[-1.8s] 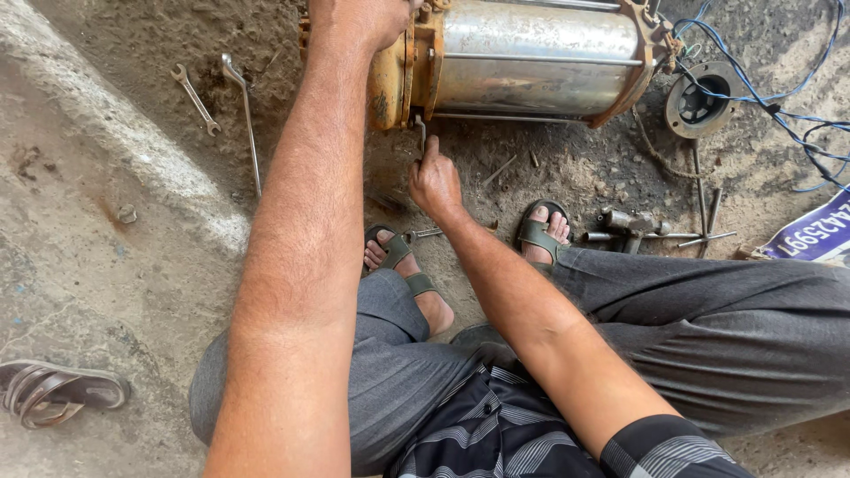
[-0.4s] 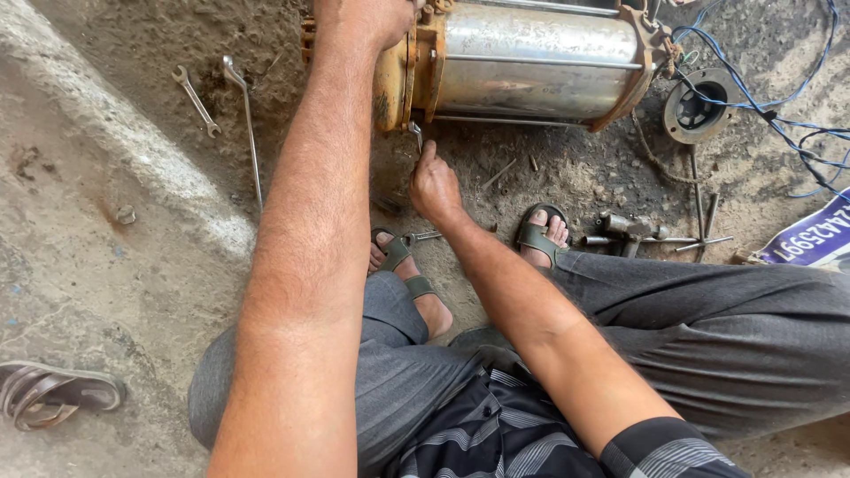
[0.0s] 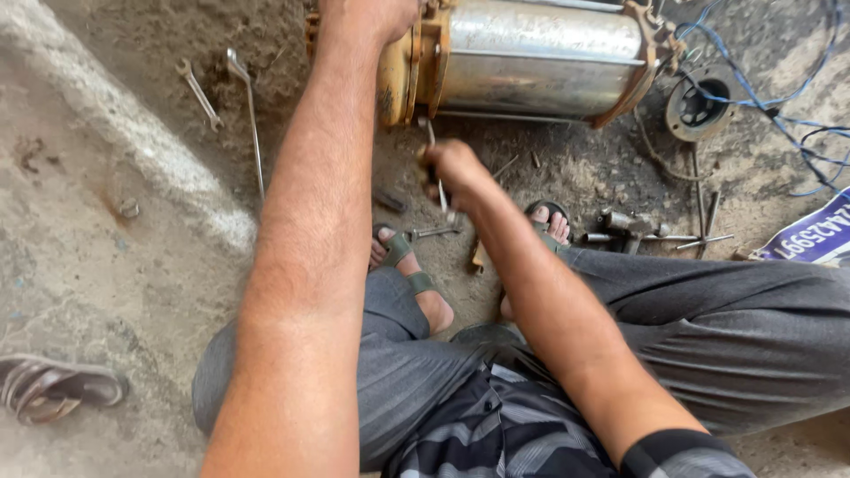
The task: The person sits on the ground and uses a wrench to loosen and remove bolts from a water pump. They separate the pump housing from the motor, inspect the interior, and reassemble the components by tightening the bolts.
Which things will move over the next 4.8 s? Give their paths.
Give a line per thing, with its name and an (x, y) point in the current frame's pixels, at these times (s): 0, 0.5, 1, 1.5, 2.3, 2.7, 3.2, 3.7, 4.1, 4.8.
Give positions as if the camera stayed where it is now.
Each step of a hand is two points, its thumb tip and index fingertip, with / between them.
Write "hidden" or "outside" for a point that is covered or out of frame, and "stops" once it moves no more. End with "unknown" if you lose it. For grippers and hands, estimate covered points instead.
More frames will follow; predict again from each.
offset ring wrench: (437, 170) (419, 146) (434, 180) (425, 145) (421, 166) (433, 166) (425, 167) (420, 166) (433, 173) (421, 158)
right hand: (424, 153)/(420, 160) (410, 159)/(426, 141) (427, 166)/(427, 169) (420, 163)/(434, 146) (415, 166)/(433, 148) (419, 154)/(419, 158) (414, 176)/(428, 164) (409, 161)/(421, 153) (422, 174)/(428, 170) (416, 171)/(426, 162)

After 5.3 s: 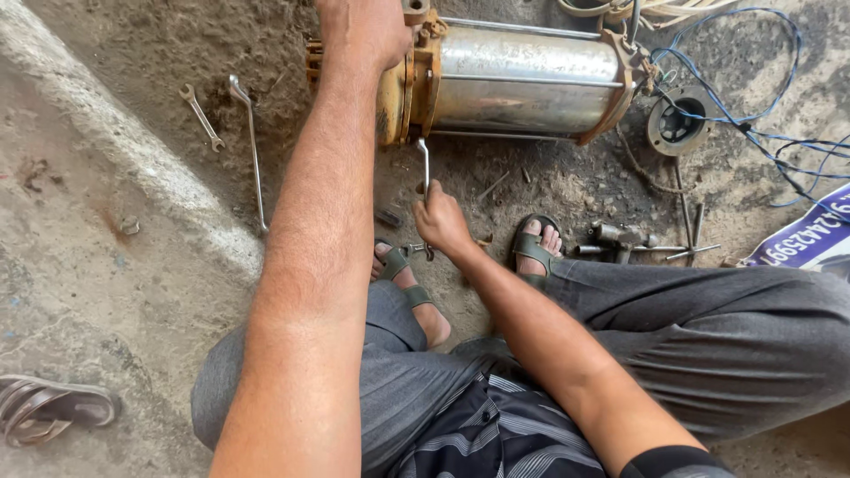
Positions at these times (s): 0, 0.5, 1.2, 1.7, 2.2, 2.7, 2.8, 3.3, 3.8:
offset ring wrench: (426, 193) (416, 176) (419, 194) (416, 189) (427, 193) (421, 174) (420, 174) (414, 175) (430, 196)
right hand: (416, 203)/(424, 193) (411, 193)/(424, 174) (412, 202)/(422, 181) (414, 182)/(413, 181) (419, 205)/(433, 184) (416, 195)/(432, 164) (416, 197)/(432, 167) (411, 199)/(426, 171) (424, 201)/(428, 186)

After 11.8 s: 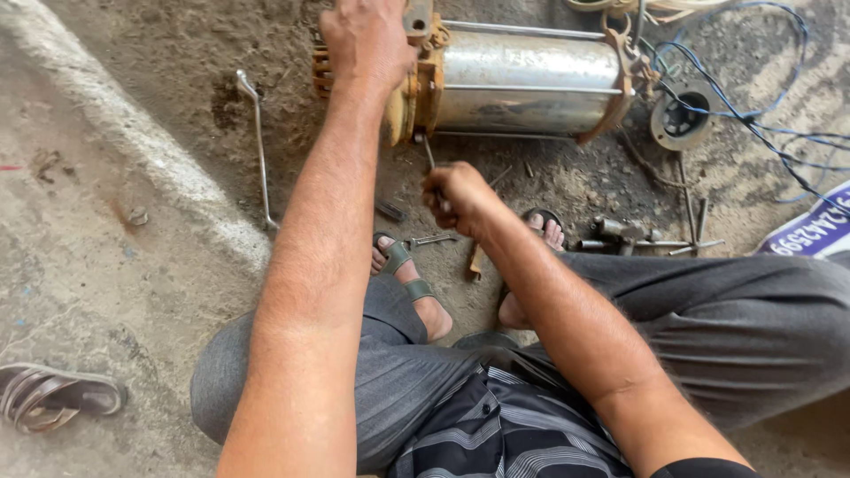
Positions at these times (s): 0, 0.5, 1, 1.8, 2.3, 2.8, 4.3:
steel water pump with rusty housing: hidden hidden (487, 83) (473, 98) (466, 113) (466, 108) (483, 97)
offset ring wrench: (434, 175) (419, 192) (423, 193) (429, 209) (465, 247) (465, 247) hidden
right hand: (427, 181)/(426, 192) (412, 214)/(424, 181) (414, 208)/(420, 188) (433, 236)/(440, 223) outside (586, 297)/(584, 290) outside

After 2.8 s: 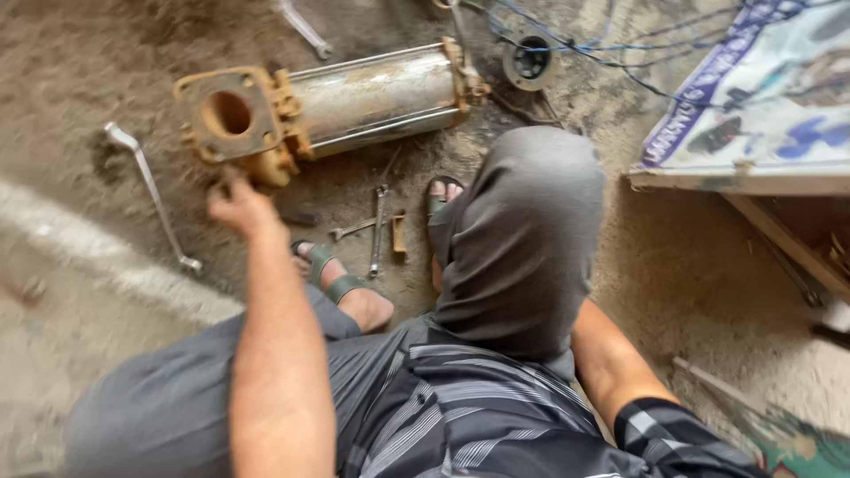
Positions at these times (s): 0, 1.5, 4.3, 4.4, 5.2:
ball-peen hammer with metal handle: hidden (142, 1) hidden hidden outside
left hand: (221, 161)/(223, 162) (320, 162)/(269, 167) (306, 178)/(277, 168) (303, 180)/(279, 167) (281, 175)/(282, 165)
right hand: (498, 243)/(497, 239) outside unknown

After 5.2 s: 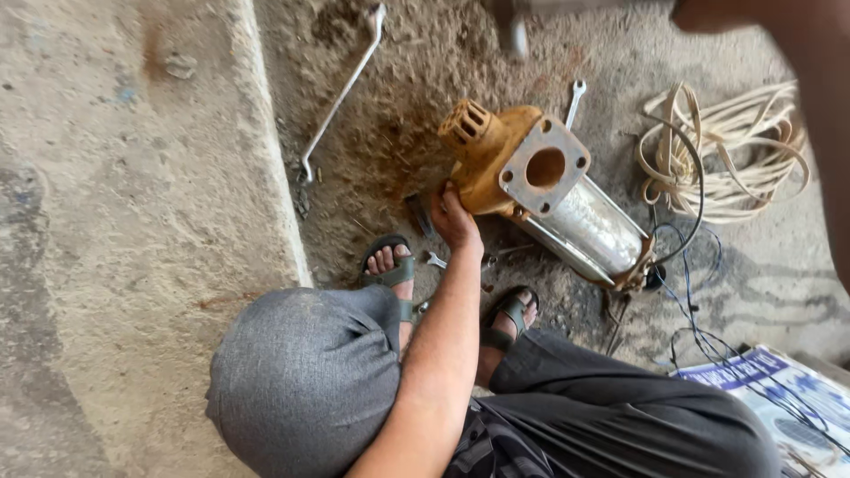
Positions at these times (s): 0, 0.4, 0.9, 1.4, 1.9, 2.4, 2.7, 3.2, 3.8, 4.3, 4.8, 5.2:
ball-peen hammer with metal handle: (604, 4) (596, 78) (598, 219) (502, 309) (497, 326) (442, 312) (345, 271) (399, 284) (462, 300) (387, 255) (418, 283) (418, 283)
left hand: (443, 180)/(447, 170) (445, 179)/(448, 168) (426, 170)/(420, 164) (396, 144)/(393, 139) (419, 119)/(419, 107) (431, 137)/(431, 124) (442, 164)/(447, 154) (461, 275)/(490, 272) (460, 267)/(496, 272) (440, 168)/(436, 151) (428, 207)/(427, 196) (463, 192)/(466, 186)
right hand: (660, 26)/(660, 21) (670, 98)/(660, 83) (572, 271)/(582, 262) (446, 323)/(457, 314) (455, 317)/(463, 307) (392, 296)/(403, 285) (345, 296)/(349, 276) (335, 328)/(339, 297) (394, 301)/(396, 264) (350, 277)/(356, 253) (438, 260)/(445, 273) (482, 208)/(484, 200)

